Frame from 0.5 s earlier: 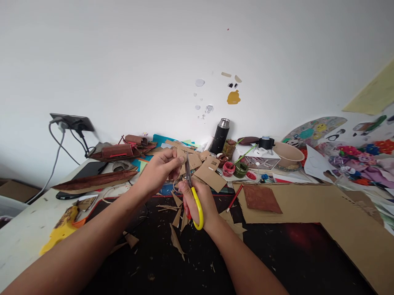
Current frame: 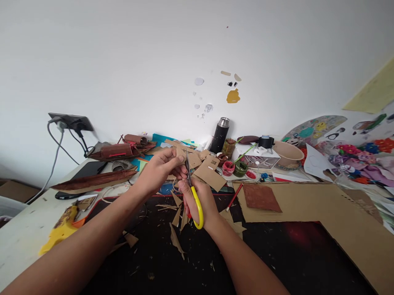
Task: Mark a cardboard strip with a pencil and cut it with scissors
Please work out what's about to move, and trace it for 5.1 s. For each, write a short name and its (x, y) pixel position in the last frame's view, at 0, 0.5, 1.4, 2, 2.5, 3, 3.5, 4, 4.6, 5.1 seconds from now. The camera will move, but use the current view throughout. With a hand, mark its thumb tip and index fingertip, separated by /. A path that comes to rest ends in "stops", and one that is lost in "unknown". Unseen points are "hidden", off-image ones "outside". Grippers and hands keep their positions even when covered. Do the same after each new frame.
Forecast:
left hand: (187, 157)/(181, 164) (188, 157)/(182, 164) (186, 157)/(179, 166) (184, 159)/(174, 164) (183, 158)/(173, 164) (181, 160)/(170, 167) (181, 160)/(171, 166) (182, 160)/(171, 165) (179, 162)/(169, 165) (186, 158)/(178, 170)
right hand: (177, 180)/(179, 191) (179, 179)/(182, 191) (179, 181)/(180, 189) (179, 182)/(184, 194) (171, 187)/(177, 192) (169, 189)/(178, 194) (174, 184)/(180, 193) (177, 183)/(183, 196) (177, 185)/(185, 199) (181, 182)/(182, 194)

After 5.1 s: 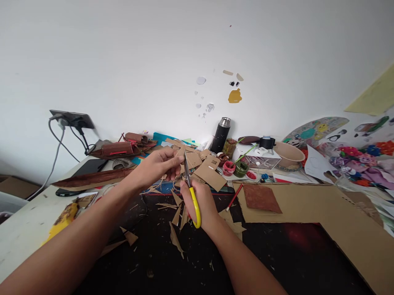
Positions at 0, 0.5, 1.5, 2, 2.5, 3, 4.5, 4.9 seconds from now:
left hand: (187, 157)/(178, 169) (185, 158)/(176, 168) (187, 159)/(178, 170) (188, 160)/(180, 170) (185, 159)/(177, 170) (186, 161)/(175, 171) (191, 160)/(184, 175) (189, 161)/(179, 175)
right hand: (181, 181)/(182, 193) (171, 186)/(177, 192) (167, 193)/(174, 189) (169, 188)/(173, 189) (178, 182)/(183, 194) (180, 183)/(184, 195) unknown

